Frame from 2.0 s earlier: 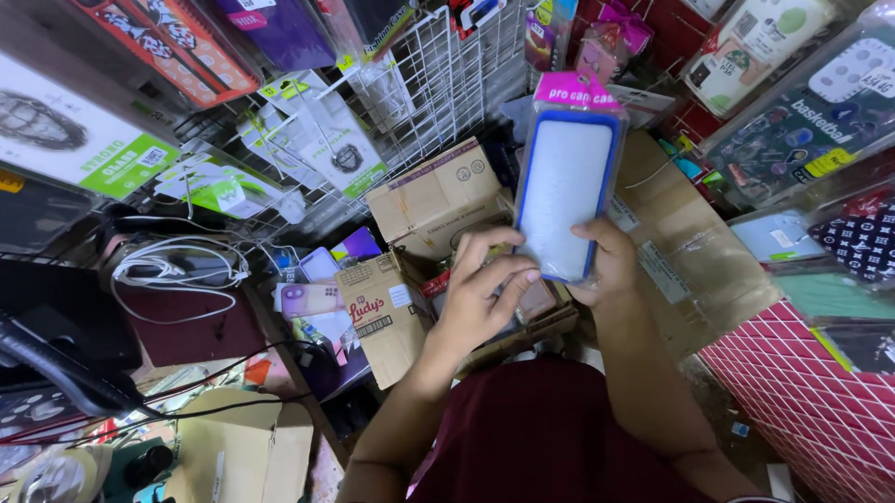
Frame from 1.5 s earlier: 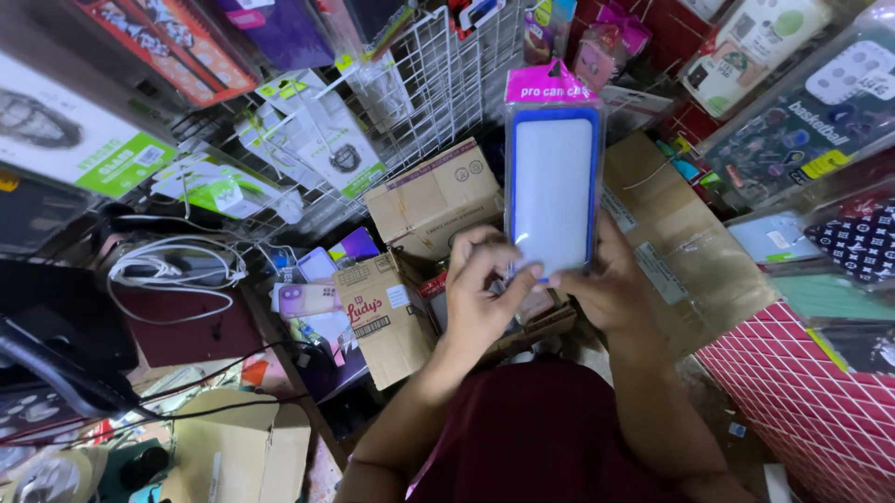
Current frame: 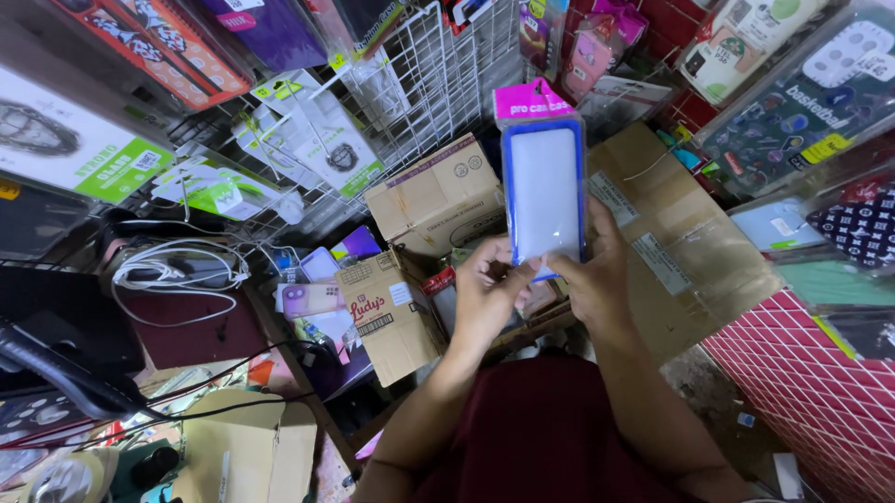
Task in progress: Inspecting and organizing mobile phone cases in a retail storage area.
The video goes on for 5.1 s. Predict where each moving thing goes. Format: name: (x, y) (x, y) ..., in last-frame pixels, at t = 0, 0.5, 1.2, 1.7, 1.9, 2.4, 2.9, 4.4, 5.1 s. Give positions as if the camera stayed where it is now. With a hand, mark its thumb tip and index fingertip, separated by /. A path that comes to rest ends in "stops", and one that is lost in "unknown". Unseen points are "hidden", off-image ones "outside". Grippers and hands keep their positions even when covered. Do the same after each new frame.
blue phone case: (544, 190) (538, 193) (527, 174) (600, 177) (625, 183) (654, 186) (655, 200) (676, 102) (706, 59)
left hand: (534, 260)/(529, 248) (530, 262)/(525, 251) (523, 241)/(512, 228) (554, 254)/(545, 227) (591, 282)/(580, 231) (563, 237)/(551, 207) (568, 251)/(559, 232) (633, 114)/(646, 94) (673, 78)/(684, 57)
right hand: (550, 257)/(573, 196) (539, 269)/(572, 180) (574, 257)/(592, 242) (562, 256)/(587, 213) (594, 239)/(612, 221) (632, 228)/(657, 188) (634, 223)/(661, 201) (683, 170)/(708, 138) (649, 339)/(645, 310)

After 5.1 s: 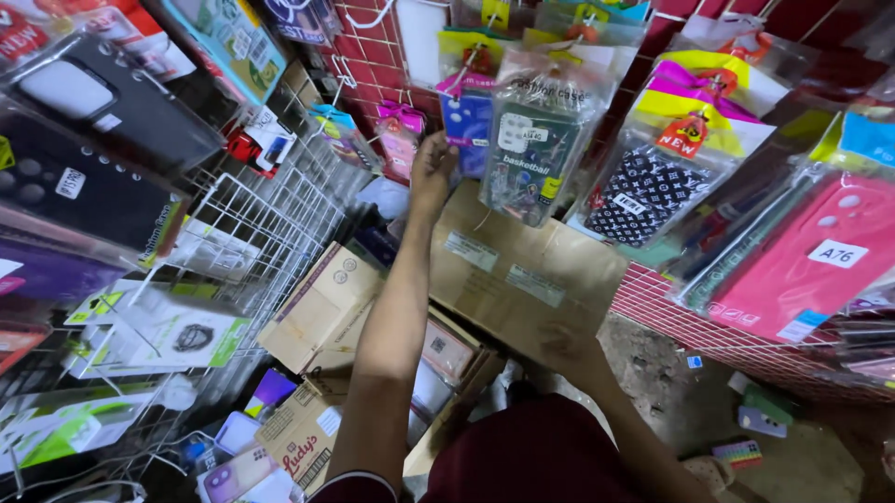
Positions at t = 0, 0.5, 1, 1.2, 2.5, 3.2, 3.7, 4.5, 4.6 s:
blue phone case: (470, 126) (466, 126) (461, 181) (461, 181) (411, 270) (346, 359) (357, 355) (381, 344) (381, 344)
packaged maroon heart-pattern phone case: hidden hidden hidden hidden (408, 414) (408, 414) (408, 414) (398, 407) (393, 397)
left hand: (455, 148)/(454, 131) (456, 149)/(455, 131) (432, 177)/(424, 148) (407, 222)/(403, 209) (396, 431)/(390, 420) (391, 424)/(388, 416) (391, 423)/(379, 416) (390, 422)/(356, 423) (373, 410)/(354, 406)
right hand: (557, 350)/(543, 326) (545, 352)/(543, 331) (532, 352)/(531, 331) (524, 348)/(523, 330) (425, 285)/(402, 256) (364, 377)/(333, 353) (371, 358)/(344, 348) (388, 397)/(373, 376) (396, 393)/(388, 368)

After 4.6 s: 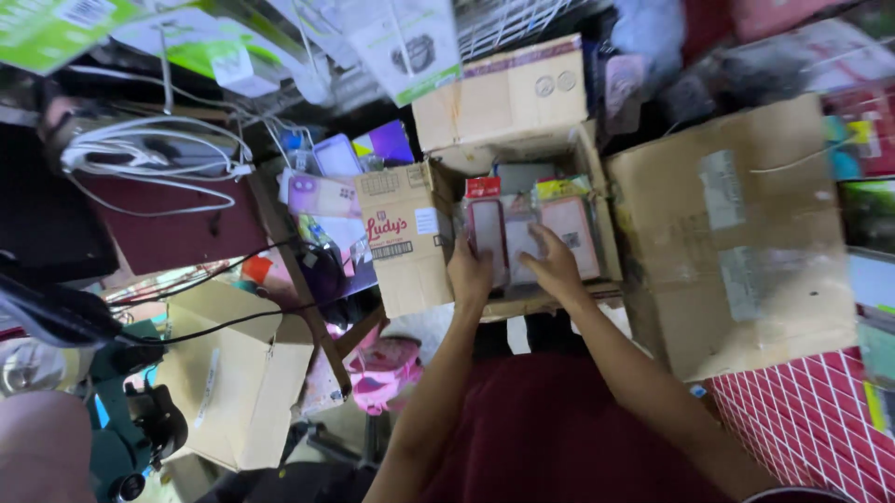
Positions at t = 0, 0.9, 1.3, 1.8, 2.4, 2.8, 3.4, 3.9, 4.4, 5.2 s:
packaged maroon heart-pattern phone case: (487, 235) (663, 197) (682, 193) (707, 178) (711, 182) (711, 188) (669, 204) (676, 209) (664, 207) (815, 238)
left hand: (486, 249)/(470, 230) (653, 354)/(671, 325) (649, 338)/(664, 331) (642, 359)/(641, 339) (634, 349)/(646, 323) (632, 346)/(650, 348) (638, 303)/(630, 259) (641, 303)/(626, 263) (629, 297)/(613, 256) (691, 343)/(720, 305)
right hand: (519, 255)/(529, 225) (690, 263)/(689, 229) (696, 258)/(699, 230) (748, 241)/(739, 207) (757, 243)/(732, 211) (751, 248)/(731, 222) (718, 272)/(695, 225) (665, 317)/(740, 221) (644, 306)/(691, 235) (702, 344)/(732, 290)

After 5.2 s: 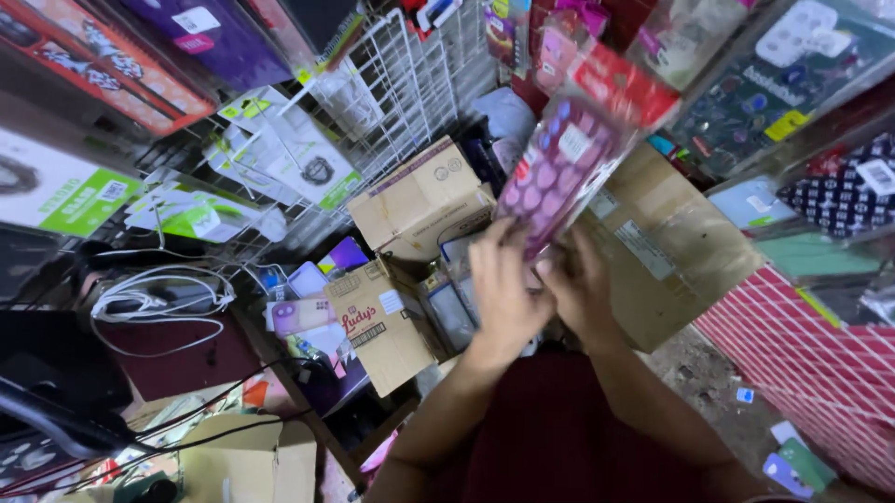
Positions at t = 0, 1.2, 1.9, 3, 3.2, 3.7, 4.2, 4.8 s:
packaged maroon heart-pattern phone case: (566, 165) (654, 63) (682, 12) (672, 31) stops
packaged lavender phone case: (452, 313) (452, 313) (452, 313) (452, 313) (452, 313) (452, 313) (392, 251) (39, 125)
left hand: (539, 265)/(524, 225) (589, 114)/(603, 98) (620, 59)/(625, 52) (587, 80)/(579, 56) (504, 154)/(508, 143) (474, 304)/(462, 316) (464, 310)/(448, 308) (412, 257)/(405, 252)
right hand: (539, 259)/(543, 218) (626, 131)/(634, 122) (617, 182)/(641, 158) (613, 287)/(620, 263) (571, 264)/(570, 242) (486, 297)/(487, 297) (481, 299)/(483, 291) (471, 287)/(452, 255)

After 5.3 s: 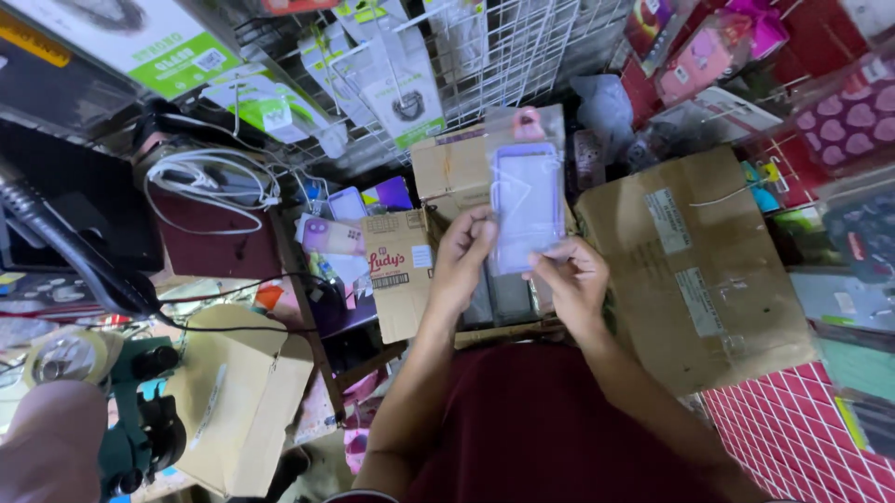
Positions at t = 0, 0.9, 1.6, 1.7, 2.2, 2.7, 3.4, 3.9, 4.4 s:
packaged lavender phone case: (527, 204) (542, 233) (549, 243) (551, 244) (566, 236) (576, 239) (571, 227) (642, 185) (660, 205)
left hand: (500, 232)/(500, 211) (533, 273)/(528, 251) (536, 286)/(533, 259) (536, 287)/(533, 262) (551, 283)/(546, 257) (528, 277)/(523, 281) (561, 267)/(557, 261) (604, 281)/(604, 243) (602, 255)/(607, 231)
right hand: (533, 259)/(545, 260) (568, 272)/(562, 242) (584, 282)/(575, 285) (587, 285)/(576, 288) (577, 285)/(572, 262) (588, 287)/(582, 259) (590, 276)/(595, 240) (609, 286)/(623, 240) (650, 272)/(663, 240)

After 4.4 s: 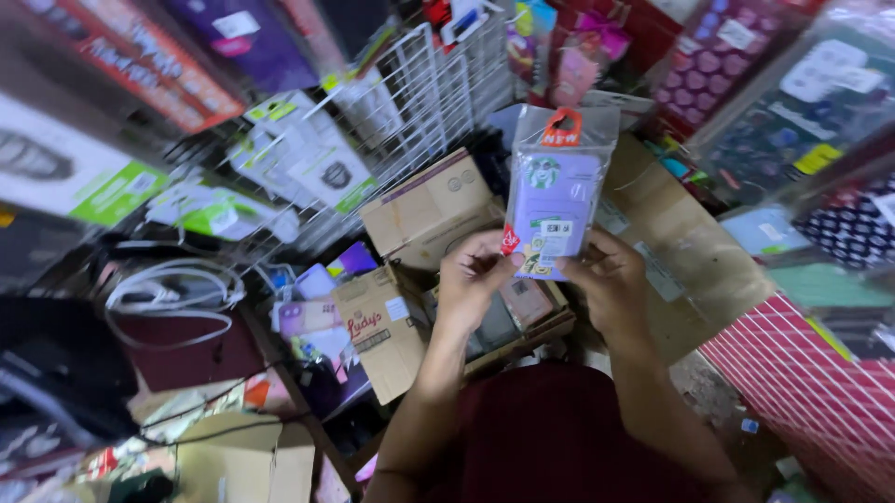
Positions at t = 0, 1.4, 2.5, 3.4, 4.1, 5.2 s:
packaged lavender phone case: (554, 203) outside outside outside hidden hidden
dark-edged phone case in clear bag: hidden hidden hidden hidden (454, 322) (450, 296)
left hand: (519, 259)/(516, 237) outside outside (843, 165)/(859, 141) (454, 317)/(449, 305) (450, 302)/(437, 302)
right hand: (563, 260)/(564, 231) (881, 291)/outside outside (704, 292)/(823, 274) (486, 283)/(478, 265) (503, 287)/(495, 267)

